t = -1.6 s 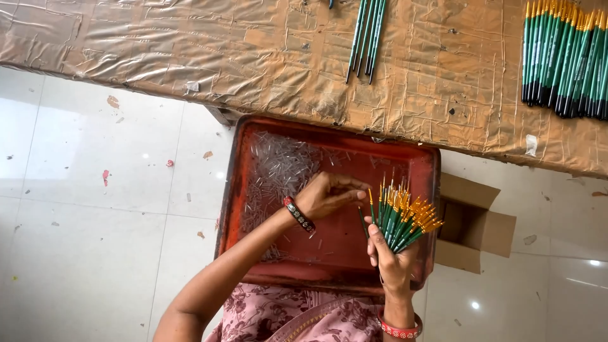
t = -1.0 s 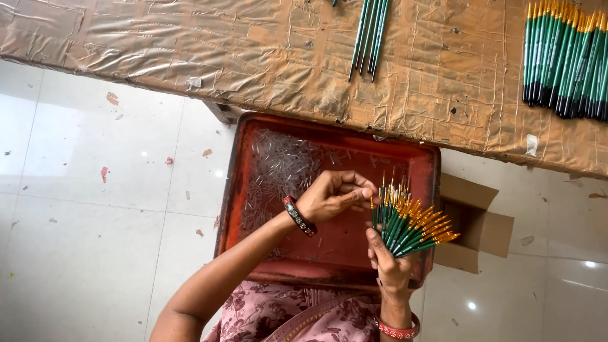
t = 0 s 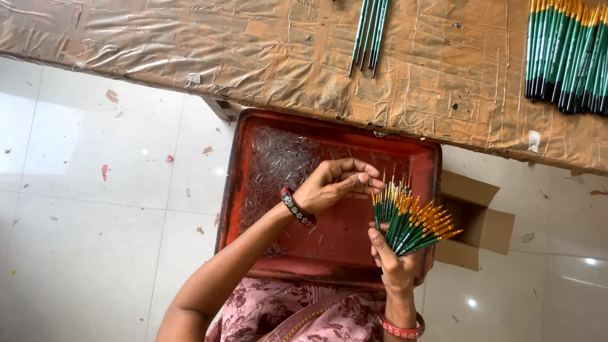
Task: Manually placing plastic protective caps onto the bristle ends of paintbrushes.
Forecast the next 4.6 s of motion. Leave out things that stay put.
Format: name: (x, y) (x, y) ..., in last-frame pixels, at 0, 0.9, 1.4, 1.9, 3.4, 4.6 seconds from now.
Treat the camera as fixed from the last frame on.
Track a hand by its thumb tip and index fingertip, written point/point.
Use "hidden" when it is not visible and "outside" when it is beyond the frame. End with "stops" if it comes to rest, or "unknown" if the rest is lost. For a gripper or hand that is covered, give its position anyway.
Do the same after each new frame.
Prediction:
bunch of green paintbrushes: (406, 233) (401, 222) (407, 232) (395, 230) (414, 220) (409, 233)
left hand: (363, 175)/(375, 175) (363, 193)/(367, 185) (366, 178)/(378, 177) (372, 191)/(372, 183) (314, 161)/(313, 163) (373, 181)/(377, 181)
right hand: (374, 232)/(380, 226) (377, 220)/(376, 212) (376, 231)/(380, 224) (374, 226)/(376, 226) (399, 216)/(394, 208) (377, 227)/(379, 227)

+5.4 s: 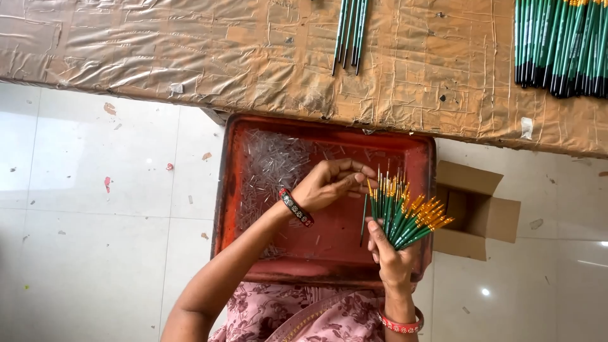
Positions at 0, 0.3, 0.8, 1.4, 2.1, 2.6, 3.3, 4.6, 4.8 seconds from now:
bunch of green paintbrushes: (402, 229) (409, 234) (397, 220) (409, 233) (400, 223) (407, 232) (397, 210) (400, 222) (398, 227)
left hand: (360, 177)/(371, 175) (361, 170)/(373, 171) (353, 181)/(353, 168) (360, 172)/(373, 169) (350, 185)/(348, 169) (361, 174)/(373, 171) (321, 171)/(314, 163) (328, 185)/(330, 179) (348, 183)/(356, 174)
right hand: (373, 224)/(374, 220) (374, 230)/(380, 226) (379, 212)/(385, 205) (371, 232)/(377, 226) (380, 216)/(386, 206) (373, 229)/(377, 225) (390, 213)/(394, 212) (376, 220)/(368, 219) (372, 224)/(366, 223)

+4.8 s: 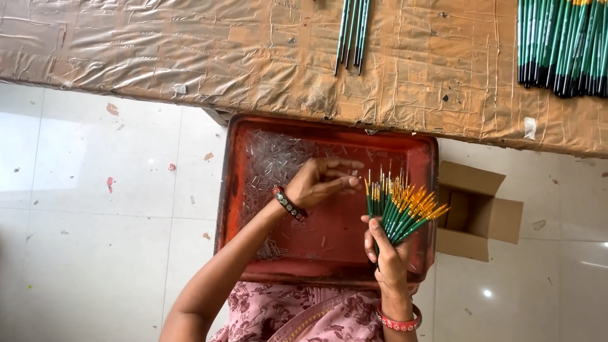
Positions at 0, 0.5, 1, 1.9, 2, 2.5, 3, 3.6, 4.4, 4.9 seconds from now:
bunch of green paintbrushes: (399, 223) (404, 229) (388, 214) (396, 228) (379, 221) (398, 224) (400, 227) (398, 206) (400, 231) (395, 210)
single green paintbrush: hidden hidden (348, 208) (359, 228) (359, 228) (359, 228) (359, 228) hidden hidden hidden
left hand: (349, 179)/(357, 170) (358, 171)/(368, 168) (346, 184)/(349, 172) (359, 179)/(364, 176) (355, 177)/(357, 171) (357, 183)/(362, 178) (360, 181)/(367, 180) (348, 200)/(347, 193) (354, 174)/(366, 174) (321, 159)/(318, 149)
right hand: (373, 221)/(367, 220) (373, 226)/(371, 224) (372, 212)/(374, 202) (368, 225)/(367, 221) (362, 221)/(361, 218) (374, 220)/(370, 217) (371, 225)/(370, 221) (378, 206)/(374, 202) (367, 228)/(375, 225) (382, 209)/(392, 205)

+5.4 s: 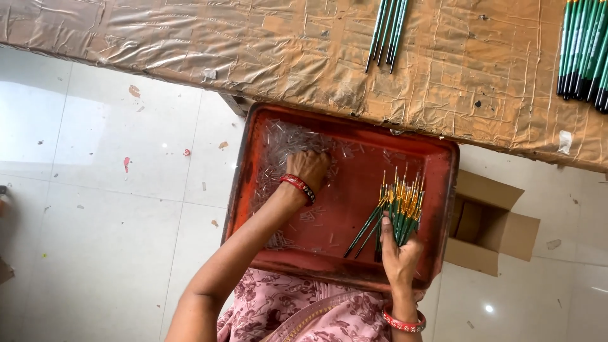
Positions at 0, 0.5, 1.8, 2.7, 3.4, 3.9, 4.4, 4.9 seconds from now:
bunch of green paintbrushes: (403, 220) (401, 222) (417, 232) (415, 235) (400, 226) (417, 230) (404, 233) (391, 219)
left hand: (324, 173)/(318, 162) (332, 167)/(331, 168) (377, 178)/(387, 178) (376, 180)/(386, 174) (369, 184)/(369, 171) (375, 174)/(386, 172) (378, 183)/(374, 183) (361, 239)/(355, 206)
right hand: (386, 220)/(384, 215) (383, 221)/(381, 217) (384, 230)/(388, 228) (382, 230)/(383, 226) (383, 218)/(389, 212) (386, 225)/(385, 222) (379, 225)/(377, 221) (376, 219)/(377, 214)

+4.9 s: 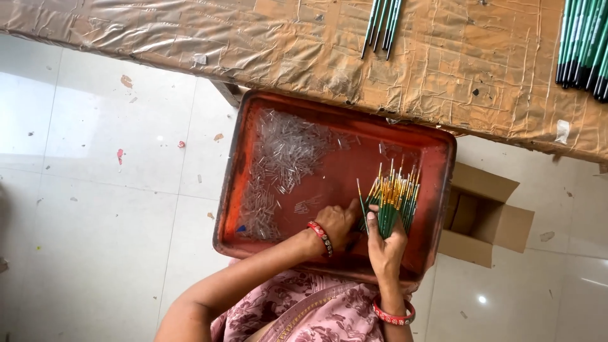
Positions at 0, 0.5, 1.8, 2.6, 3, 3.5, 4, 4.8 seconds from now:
bunch of green paintbrushes: (388, 215) (382, 218) (419, 216) (402, 224) (411, 219) (412, 227) (401, 211) (412, 225)
left hand: (358, 234)/(352, 201) (354, 197)/(357, 188) (365, 186)/(365, 176) (378, 172)/(381, 167) (367, 181)/(368, 174) (375, 174)/(385, 174) (364, 180)/(363, 161) (379, 168)/(387, 167)
right hand: (372, 214)/(374, 209) (364, 222)/(359, 227) (399, 214)/(389, 211) (379, 218)/(378, 215) (392, 211)/(385, 206) (382, 220)/(381, 218) (385, 210)/(382, 201) (383, 221)/(380, 216)

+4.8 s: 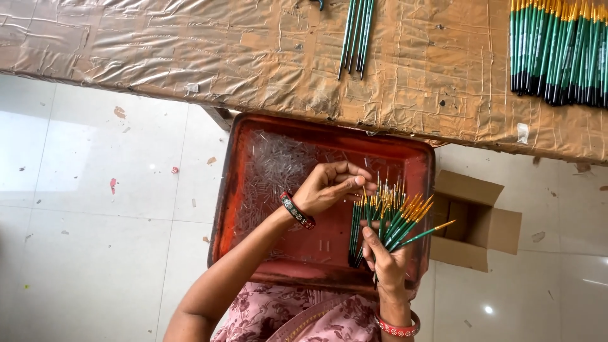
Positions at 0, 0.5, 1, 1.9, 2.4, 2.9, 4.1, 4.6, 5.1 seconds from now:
bunch of green paintbrushes: (395, 232) (394, 218) (382, 231) (393, 227) (396, 224) (400, 237) stops
left hand: (359, 179)/(367, 178) (340, 168)/(339, 163) (296, 147)/(301, 141) (323, 166)/(326, 166) (332, 177)/(332, 172) (353, 173)/(366, 171) (358, 184)/(369, 180) (344, 185)/(346, 179) (359, 179)/(372, 176)
right hand: (368, 230)/(365, 225) (384, 216)/(391, 208) (367, 229)/(356, 231) (382, 224)/(371, 220) (381, 223)/(369, 217) (369, 232)/(370, 230) (370, 236)/(368, 234) (382, 229)/(373, 229) (372, 235)/(370, 233)

